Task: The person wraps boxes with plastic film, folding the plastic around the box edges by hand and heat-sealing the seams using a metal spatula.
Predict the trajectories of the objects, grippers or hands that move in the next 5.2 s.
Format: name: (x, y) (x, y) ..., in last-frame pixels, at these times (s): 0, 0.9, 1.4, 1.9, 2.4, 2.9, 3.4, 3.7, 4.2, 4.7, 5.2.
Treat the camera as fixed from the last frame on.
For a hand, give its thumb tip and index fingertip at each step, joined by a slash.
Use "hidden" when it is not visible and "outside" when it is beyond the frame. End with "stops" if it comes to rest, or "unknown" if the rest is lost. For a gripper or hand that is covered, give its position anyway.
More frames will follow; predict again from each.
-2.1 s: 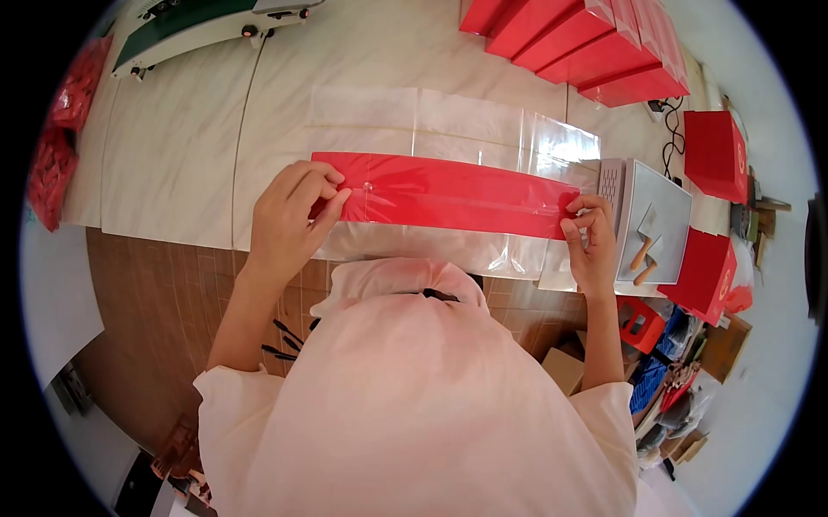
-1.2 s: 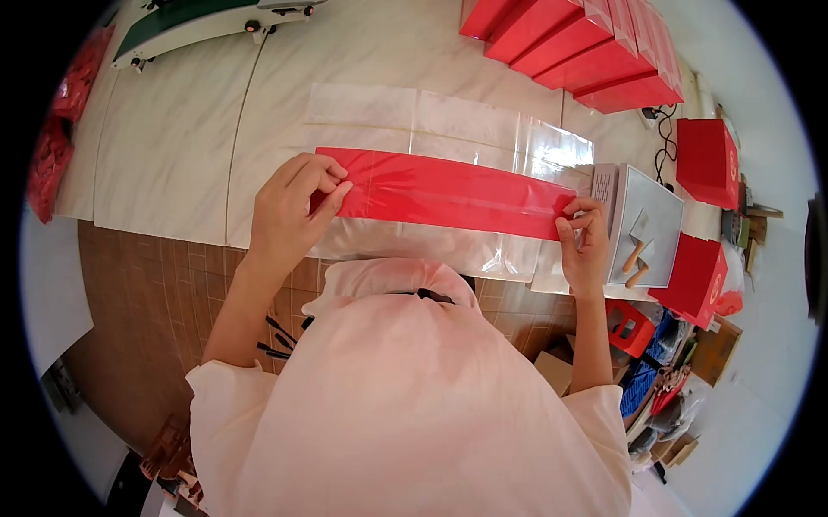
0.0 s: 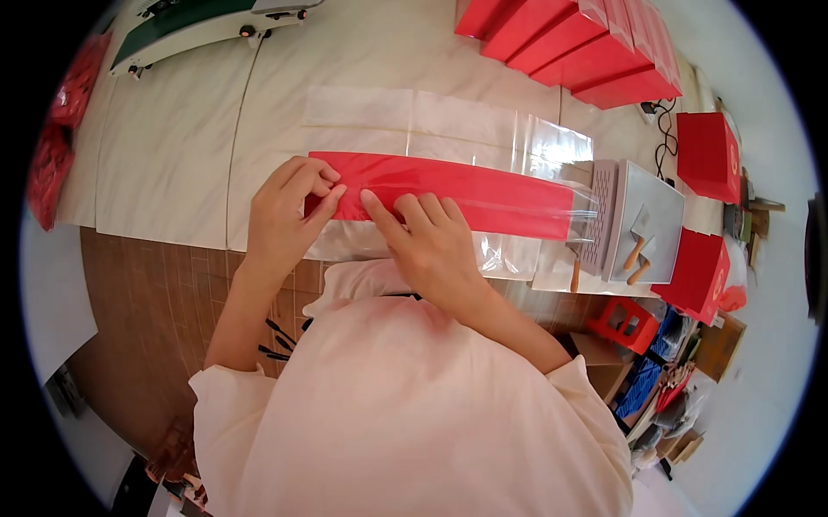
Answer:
red box wrapped in clear film: (442, 193) (451, 196) (443, 195) (442, 190) (444, 191) (456, 195) (469, 196) (453, 197) (448, 193) (449, 193) (441, 189)
metal spatula with wooden handle: (640, 235) (640, 235) (640, 235) (640, 235) (640, 235) (640, 235) (642, 234) (638, 229) (507, 219) (440, 245) (465, 185)
left hand: (335, 189)/(319, 196) (347, 210)/(342, 191) (344, 202)/(339, 197) (349, 187)/(338, 185) (352, 187)/(338, 186) stops
right hand: (398, 233)/(376, 192) (395, 211)/(390, 172) (400, 206)/(407, 198) (398, 192)/(408, 183) (399, 192)/(411, 184) (497, 186)/(515, 191) (637, 250)/(641, 258) (637, 237)/(641, 235) (556, 247)/(561, 225) (489, 263)/(489, 240) (514, 208)/(517, 185)

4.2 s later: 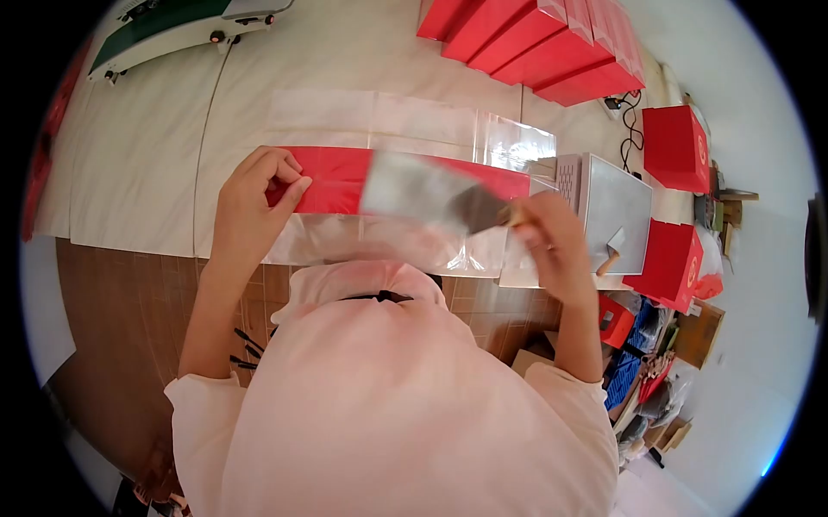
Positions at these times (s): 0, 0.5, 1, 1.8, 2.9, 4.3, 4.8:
red box wrapped in clear film: (401, 182) (401, 182) (393, 179) (415, 185) (411, 185) (368, 176) (382, 177)
metal spatula with wooden handle: (459, 203) (389, 231) (412, 169) (418, 222) (534, 226) (300, 167) (349, 142)
left hand: (301, 181)/(288, 184) (303, 183)/(289, 185) (302, 180)/(288, 182) (302, 177)/(291, 181) (308, 179)/(293, 182) (230, 136)/(261, 166) (251, 144)/(246, 183)
right hand: (512, 230)/(515, 207) (444, 249)/(443, 226) (467, 194)/(470, 171) (430, 280)/(442, 265) (521, 261)/(518, 274) (375, 175)/(371, 157) (412, 167)/(409, 151)

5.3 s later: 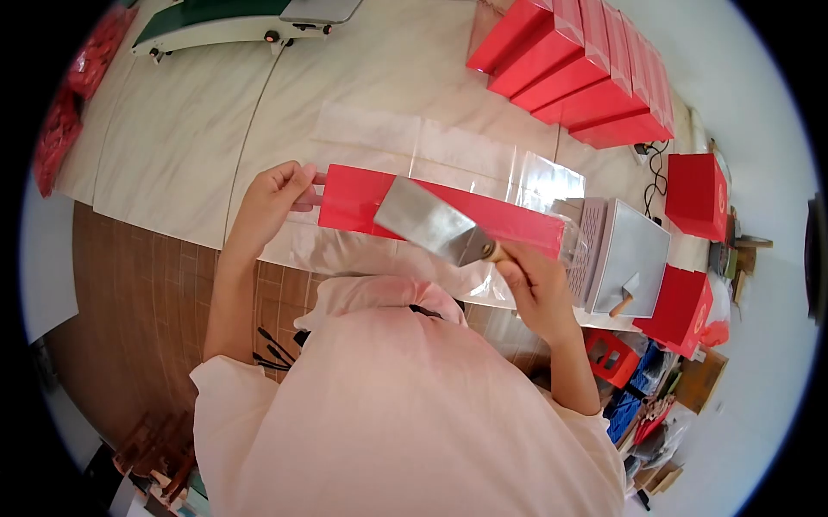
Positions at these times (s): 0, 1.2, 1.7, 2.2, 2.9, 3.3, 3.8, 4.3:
metal spatula with wooden handle: (455, 235) (618, 268) stops
metal spatula with wooden handle: (627, 295) (654, 257) (432, 243) (445, 219) (409, 214) (399, 193) (449, 200) (521, 252)
right hand: (505, 257)/(502, 239) (640, 272)/(638, 267) (476, 259)/(476, 239) (490, 236)/(489, 224) (450, 228)/(454, 222) (439, 213)/(444, 205) (488, 229)/(493, 219) (524, 295)/(529, 291)

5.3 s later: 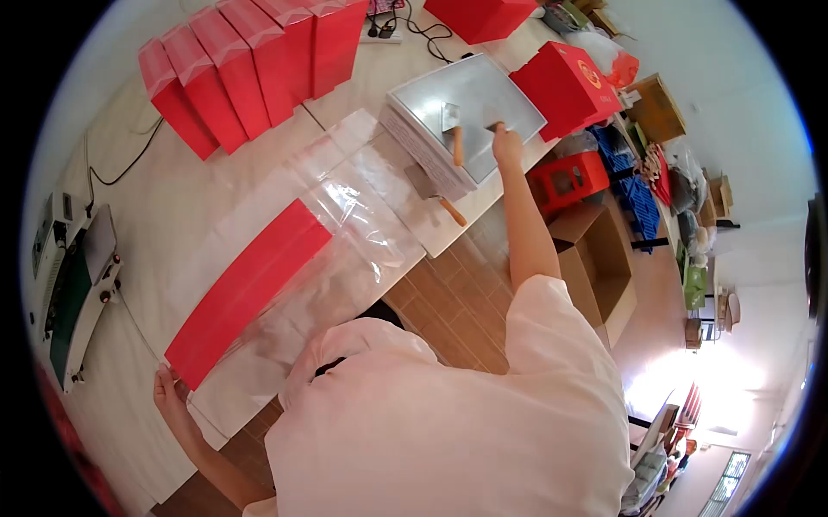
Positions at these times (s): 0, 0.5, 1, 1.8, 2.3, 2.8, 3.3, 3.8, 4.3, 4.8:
red box wrapped in clear film: (246, 284) (245, 285) (250, 294) (230, 308) (223, 311) (212, 328) (220, 316) (220, 315) (222, 310) (251, 291)
metal spatula with wooden handle: (492, 124) (487, 146) stops
left hand: (159, 361)/(174, 363) (159, 363)/(174, 363) (151, 377)/(168, 379) (158, 385)/(179, 374) (155, 390)/(167, 389) (175, 368)/(182, 374) (175, 366)/(183, 373) (177, 391)/(188, 374) (182, 378)/(196, 345) (169, 384)/(171, 349)
right hand: (498, 122)/(497, 134) (380, 162)/(366, 174) (349, 163)/(343, 186) (329, 200)/(338, 207) (346, 151)/(354, 157) (246, 338)/(187, 307) (245, 337)/(188, 307) (239, 340)/(184, 310) (271, 329)/(216, 269) (327, 276)/(302, 223)

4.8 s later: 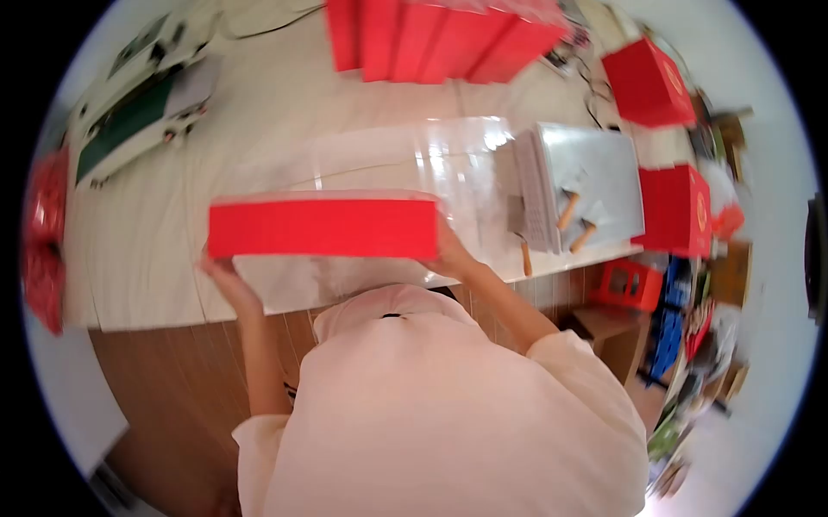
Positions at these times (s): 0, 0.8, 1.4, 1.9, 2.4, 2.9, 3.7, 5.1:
red box wrapped in clear film: (323, 227) (392, 218) (372, 218) (351, 220) (354, 222) (345, 223) (328, 221) (351, 221)
metal spatula with wooden handle: (587, 225) (595, 217) (498, 236) (485, 235) (462, 236) (453, 237) (462, 261) (483, 218)
left hand: (191, 262)/(210, 228) (448, 234)/(430, 231) (424, 229)/(414, 241) (401, 234)/(392, 236) (415, 279)/(412, 246) (402, 245)/(399, 240) (396, 228)/(389, 224) (384, 206)/(381, 183)
right hand: (399, 256)/(407, 199) (589, 228)/(592, 238) (538, 249)/(539, 235) (522, 247)/(524, 238) (500, 246)/(505, 239) (493, 248)/(495, 235) (501, 271)/(499, 254) (525, 221)/(520, 213)

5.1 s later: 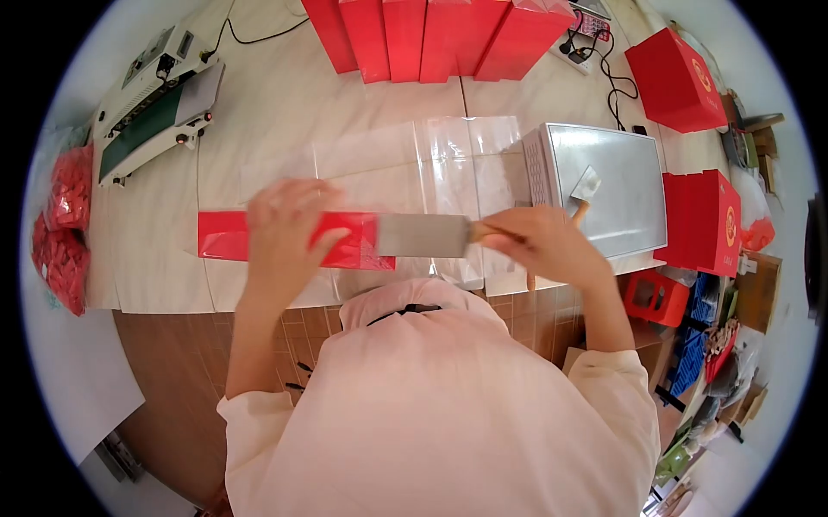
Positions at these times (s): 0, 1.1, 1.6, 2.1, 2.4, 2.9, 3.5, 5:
red box wrapped in clear film: (298, 239) (300, 230) (285, 233) (284, 245) (292, 250) (300, 258) (296, 259) (281, 258)
metal spatula with wooden handle: (583, 196) (583, 196) (583, 196) (583, 196) (583, 196) (584, 196) (463, 262) (404, 265)
metal spatula with wooden handle: (446, 235) (604, 238) stops
left hand: (332, 223)/(327, 201) (206, 228)/(224, 212) (263, 303)/(277, 296) (180, 229)/(206, 206) (180, 274)/(190, 250) (384, 284)/(367, 290) (363, 269)/(350, 274) (334, 269)/(334, 263)
right hand: (488, 241)/(487, 231) (407, 254)/(406, 230) (301, 179)/(300, 176) (390, 250)/(366, 233) (411, 221)/(410, 200) (569, 214)/(583, 218) (505, 283)/(511, 260) (439, 281)/(442, 266)

